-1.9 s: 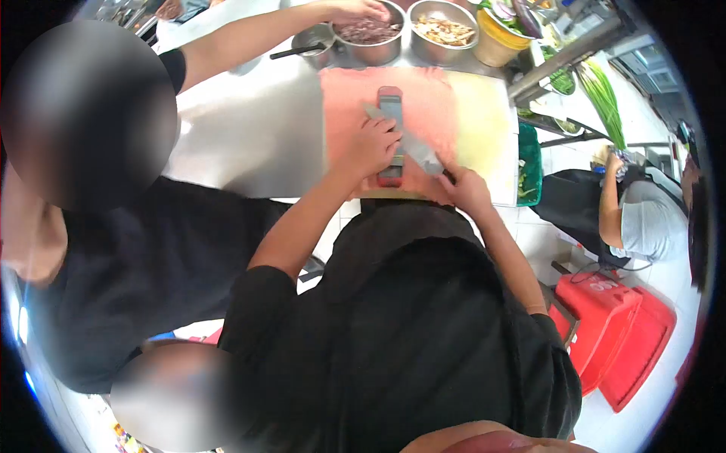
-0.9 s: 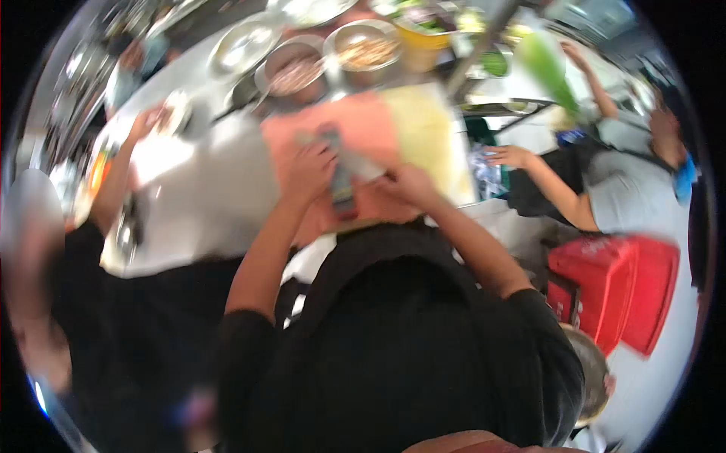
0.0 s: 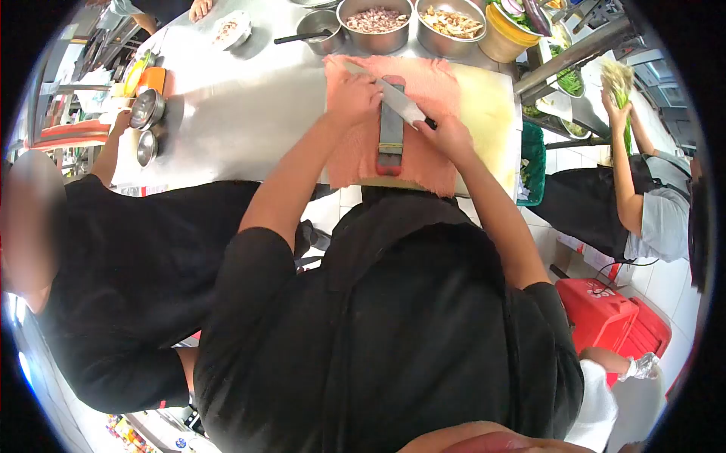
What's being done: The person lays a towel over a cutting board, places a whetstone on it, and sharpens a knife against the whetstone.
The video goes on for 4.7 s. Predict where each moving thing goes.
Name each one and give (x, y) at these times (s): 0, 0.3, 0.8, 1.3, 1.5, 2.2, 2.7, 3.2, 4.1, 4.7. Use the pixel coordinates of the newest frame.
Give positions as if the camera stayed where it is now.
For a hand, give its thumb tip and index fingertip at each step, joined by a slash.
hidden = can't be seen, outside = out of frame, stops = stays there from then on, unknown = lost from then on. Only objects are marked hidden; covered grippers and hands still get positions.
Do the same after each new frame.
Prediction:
chef's knife with black handle: (396, 99) (402, 115) (394, 104) (387, 93) (390, 101) (394, 109) (412, 123) (434, 151) (424, 131) (413, 125)
left hand: (378, 98)/(378, 90) (385, 113)/(383, 106) (375, 103)/(373, 95) (366, 89)/(366, 83) (371, 98)/(371, 90) (372, 108)/(373, 101) (393, 122)/(394, 113) (417, 155)/(423, 143) (405, 133)/(411, 121) (393, 123)/(396, 111)
right hand: (418, 126)/(421, 107) (423, 142)/(426, 121) (414, 125)/(422, 107) (406, 113)/(414, 96) (407, 124)/(415, 103) (413, 134)/(423, 117) (435, 150)/(438, 132) (457, 189)/(463, 166) (447, 165)/(453, 146) (434, 154)/(438, 141)

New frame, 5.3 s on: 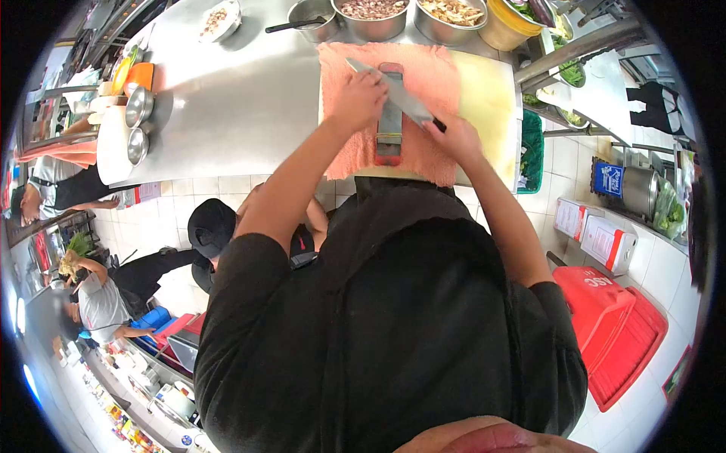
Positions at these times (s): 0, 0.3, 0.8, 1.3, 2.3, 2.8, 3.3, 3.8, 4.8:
chef's knife with black handle: (403, 99) (407, 112) (423, 129) (417, 111) (416, 112) (410, 106) (397, 93) (385, 81) (384, 95)
left hand: (383, 98)/(384, 86) (387, 110)/(388, 99) (401, 127)/(406, 116) (398, 111)/(403, 98) (397, 112)/(401, 101) (390, 107)/(394, 93) (377, 93)/(379, 82) (364, 80)/(366, 72) (363, 93)/(363, 84)
right hand: (426, 124)/(429, 111) (431, 141)/(433, 127) (444, 161)/(448, 142) (438, 139)/(443, 125) (438, 140)/(442, 126) (434, 133)/(441, 125) (419, 120)/(426, 109) (408, 106)/(412, 93) (404, 117)/(407, 100)

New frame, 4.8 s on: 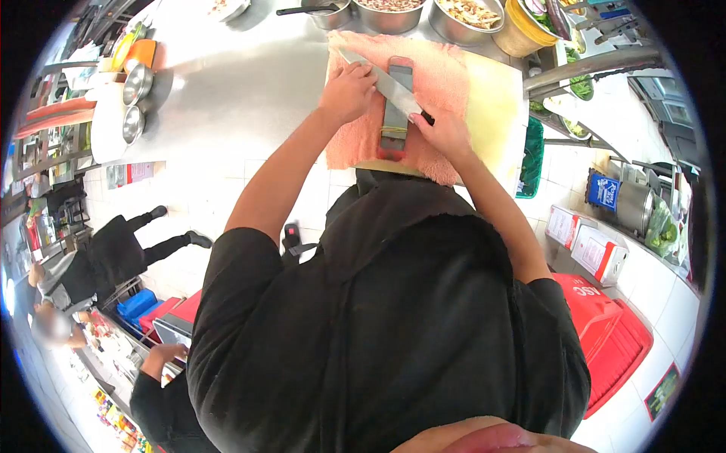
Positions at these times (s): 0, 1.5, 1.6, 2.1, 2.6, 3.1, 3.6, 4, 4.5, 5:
chef's knife with black handle: (392, 89) (426, 128) (425, 105) (437, 127) (431, 132) (448, 152) (448, 152) (445, 146) (442, 148) (433, 136)
left hand: (371, 85)/(372, 76) (404, 124)/(412, 113) (404, 101)/(411, 89) (388, 122)/(394, 101) (395, 126)/(398, 108) (412, 141)/(416, 127) (410, 137)/(415, 123) (407, 132)/(411, 118) (400, 129)/(403, 117) (394, 124)/(398, 111)
right hand: (411, 113)/(415, 96) (443, 158)/(451, 138) (443, 137)/(452, 123) (468, 169)/(461, 144) (453, 181)/(453, 157) (469, 211)/(475, 188) (471, 209)/(477, 188) (467, 208)/(474, 187) (463, 202)/(474, 180) (458, 188)/(465, 169)

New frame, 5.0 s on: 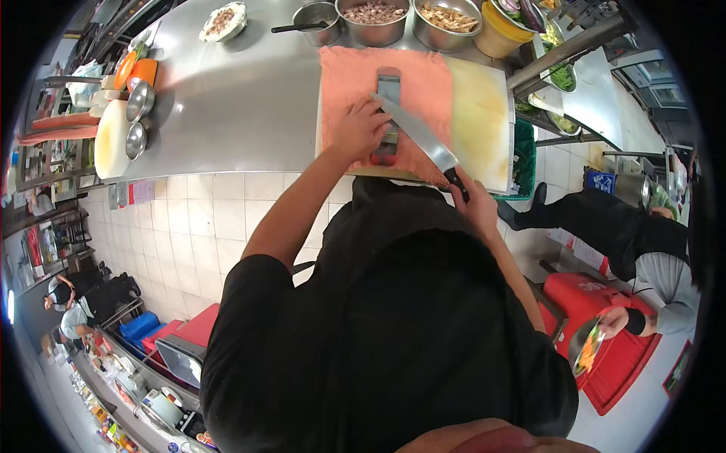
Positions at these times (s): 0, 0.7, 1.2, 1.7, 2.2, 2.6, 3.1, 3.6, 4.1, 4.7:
chef's knife with black handle: (423, 137) (402, 113) (403, 118) (424, 141) (419, 137) (404, 122) (387, 105) (383, 109) (370, 107) (405, 123)
left hand: (385, 128)/(389, 116) (359, 105)/(360, 95) (361, 110)/(360, 101) (378, 130)/(378, 118) (377, 129)/(377, 119) (362, 115)/(360, 106) (342, 106)/(340, 97) (341, 117)/(339, 109) (329, 118)/(325, 107) (363, 128)/(360, 116)
right hand: (452, 186)/(457, 166) (433, 151)/(437, 131) (436, 158)/(439, 142) (452, 184)/(457, 164) (450, 180)/(456, 162) (435, 158)/(439, 141) (423, 134)/(423, 115) (422, 134)/(421, 116) (414, 129)/(410, 109) (445, 152)/(444, 134)

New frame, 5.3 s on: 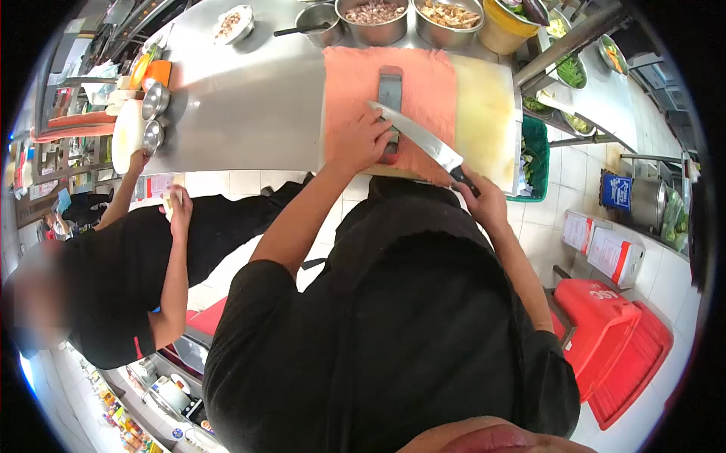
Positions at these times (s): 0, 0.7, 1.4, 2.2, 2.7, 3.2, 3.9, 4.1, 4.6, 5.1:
chef's knife with black handle: (428, 142) (429, 137) (434, 143) (413, 114) (401, 102) (394, 91) (392, 85) (395, 87) (397, 94) (391, 87)
left hand: (388, 135)/(389, 125) (394, 125)/(395, 115) (398, 131)/(399, 122) (376, 103)/(376, 96) (360, 93)/(360, 86) (353, 83)/(353, 76) (347, 83)/(345, 76) (348, 84)/(347, 75) (349, 103)/(358, 92) (354, 87)/(354, 79)
right hand: (458, 182)/(463, 166) (458, 187)/(465, 167) (461, 194)/(470, 174) (443, 158)/(450, 141) (430, 137)/(435, 123) (424, 128)/(431, 114) (426, 117)/(424, 96) (427, 120)/(426, 100) (426, 125)/(430, 115) (425, 117)/(430, 101)

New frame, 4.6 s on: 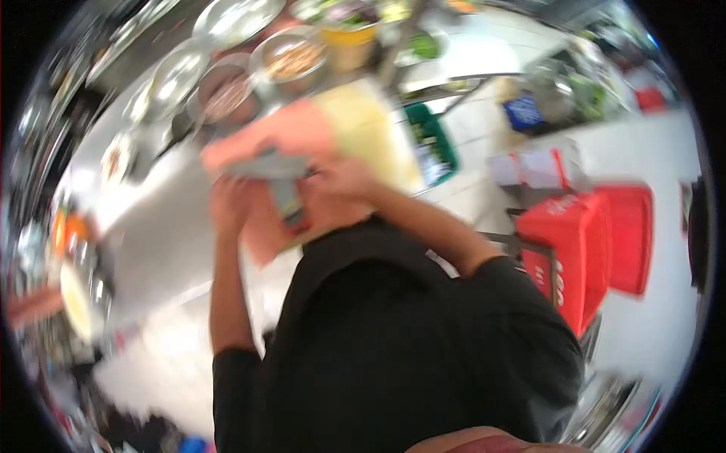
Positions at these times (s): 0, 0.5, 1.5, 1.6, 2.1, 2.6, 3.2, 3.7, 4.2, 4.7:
chef's knife with black handle: (277, 166) (269, 163) (276, 183) (263, 186) (271, 194) (296, 194) (315, 189) (323, 193) (331, 208) (323, 198)
left hand: (242, 195)/(244, 181) (239, 179)/(235, 172) (245, 208)/(239, 200) (234, 212)/(228, 203) (239, 229)/(233, 220) (265, 225)/(259, 214) (277, 205)/(274, 192) (287, 203)/(286, 191) (296, 208)/(296, 195) (287, 195)/(288, 183)
right hand: (313, 182)/(314, 170) (310, 175)/(307, 157) (314, 187)/(308, 169) (305, 185)/(298, 167) (310, 191)/(298, 174) (341, 195)/(332, 179) (358, 208)/(357, 188) (367, 222)/(367, 201) (376, 250)/(370, 228) (361, 241)/(359, 218)

